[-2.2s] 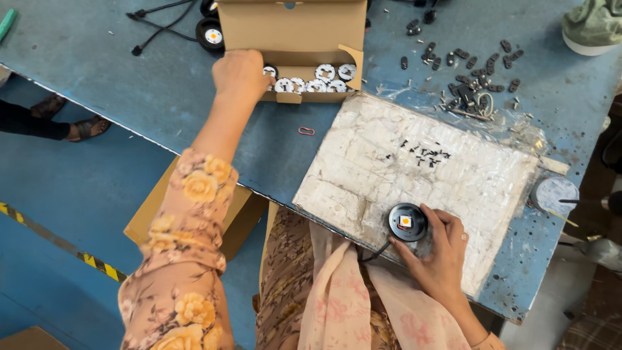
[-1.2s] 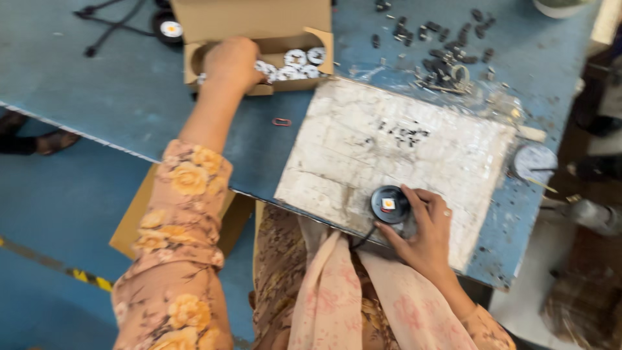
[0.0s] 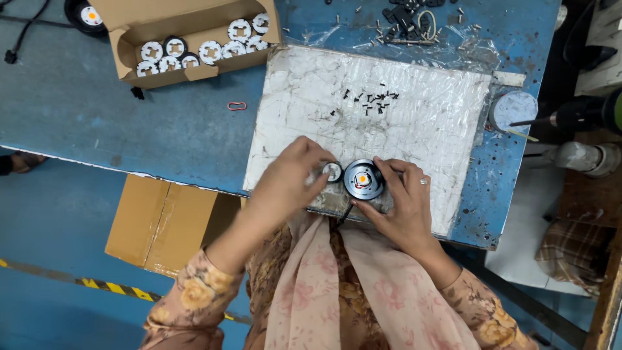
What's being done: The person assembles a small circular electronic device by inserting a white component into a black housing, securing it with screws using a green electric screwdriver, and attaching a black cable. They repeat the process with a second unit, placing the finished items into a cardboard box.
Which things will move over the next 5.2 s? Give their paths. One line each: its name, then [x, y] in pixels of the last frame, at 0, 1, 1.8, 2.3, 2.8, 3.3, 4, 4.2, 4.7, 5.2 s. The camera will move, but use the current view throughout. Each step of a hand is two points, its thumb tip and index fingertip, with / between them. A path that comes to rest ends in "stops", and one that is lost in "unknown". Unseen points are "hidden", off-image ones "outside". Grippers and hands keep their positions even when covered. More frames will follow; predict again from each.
white round plastic LED holder: [331, 172] [358, 182] [365, 177] [365, 179] [366, 181] [364, 180] [362, 182] [363, 183] [358, 188] [364, 186]
left hand: [326, 178]/[329, 161] [353, 199]/[356, 165] [360, 193]/[356, 180] [354, 185]/[356, 180] [359, 194]/[359, 181] [342, 205]/[357, 187] [339, 189]/[358, 176] [352, 192]/[356, 179] [356, 211]/[359, 160] [343, 199]/[356, 163]
right hand: [357, 203]/[377, 159] [358, 205]/[375, 160] [355, 206]/[377, 160] [357, 205]/[377, 162] [357, 207]/[378, 164] [356, 206]/[377, 164] [356, 208]/[375, 165] [355, 208]/[377, 168] [367, 216]/[376, 171] [355, 207]/[380, 174]

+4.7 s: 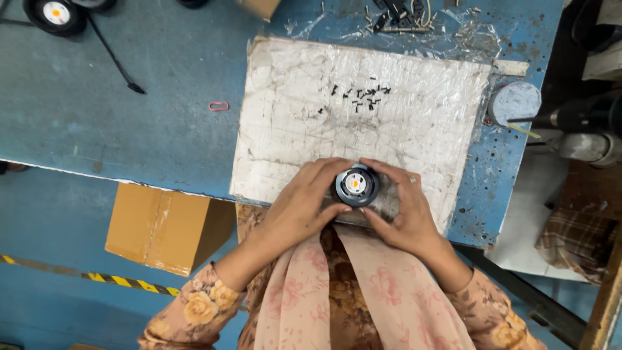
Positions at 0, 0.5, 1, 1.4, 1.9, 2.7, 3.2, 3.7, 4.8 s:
left hand: [352, 209]/[354, 155] [338, 196]/[350, 158] [359, 179]/[354, 172] [359, 173]/[354, 164] [356, 176]/[351, 165] [353, 182]/[356, 169] [354, 187]/[359, 174] [344, 183]/[351, 176] [345, 177]/[350, 169]
right hand: [365, 211]/[374, 164] [353, 202]/[378, 168] [351, 200]/[383, 169] [352, 199]/[382, 170] [352, 200]/[380, 171] [352, 200]/[381, 170] [352, 200]/[375, 174] [353, 199]/[376, 174] [356, 201]/[373, 181]

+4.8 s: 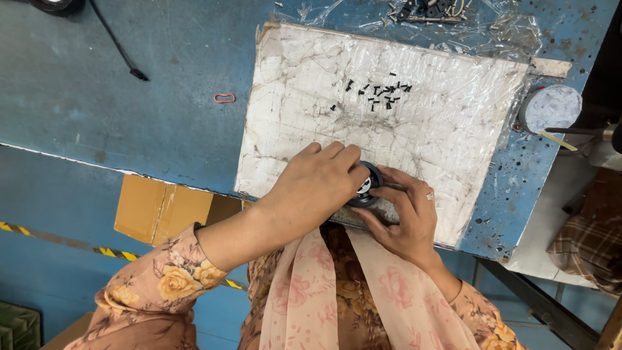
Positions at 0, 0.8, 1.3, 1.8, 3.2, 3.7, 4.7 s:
left hand: [346, 188]/[351, 179] [352, 188]/[359, 181] [358, 186]/[355, 186] [358, 195]/[361, 186] [360, 183]/[377, 172] [363, 189]/[378, 177] [359, 193]/[367, 185]

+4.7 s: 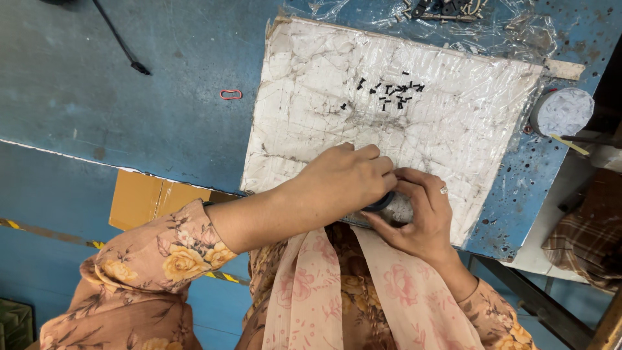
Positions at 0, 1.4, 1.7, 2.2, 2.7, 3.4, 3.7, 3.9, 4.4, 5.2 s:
left hand: [369, 194]/[378, 186] [366, 188]/[368, 181] [362, 192]/[361, 187] [361, 189]/[360, 189] [360, 192]/[363, 183] [356, 190]/[358, 185] [356, 188]/[365, 177] [355, 189]/[359, 181] [356, 196]/[357, 187] [357, 196]/[361, 181]
right hand: [368, 210]/[394, 183] [369, 213]/[384, 191] [368, 212]/[386, 192] [369, 213]/[382, 188] [364, 209]/[382, 187] [367, 212]/[387, 194] [367, 212]/[382, 196] [365, 212]/[384, 193] [367, 212]/[379, 190] [362, 216]/[393, 180]

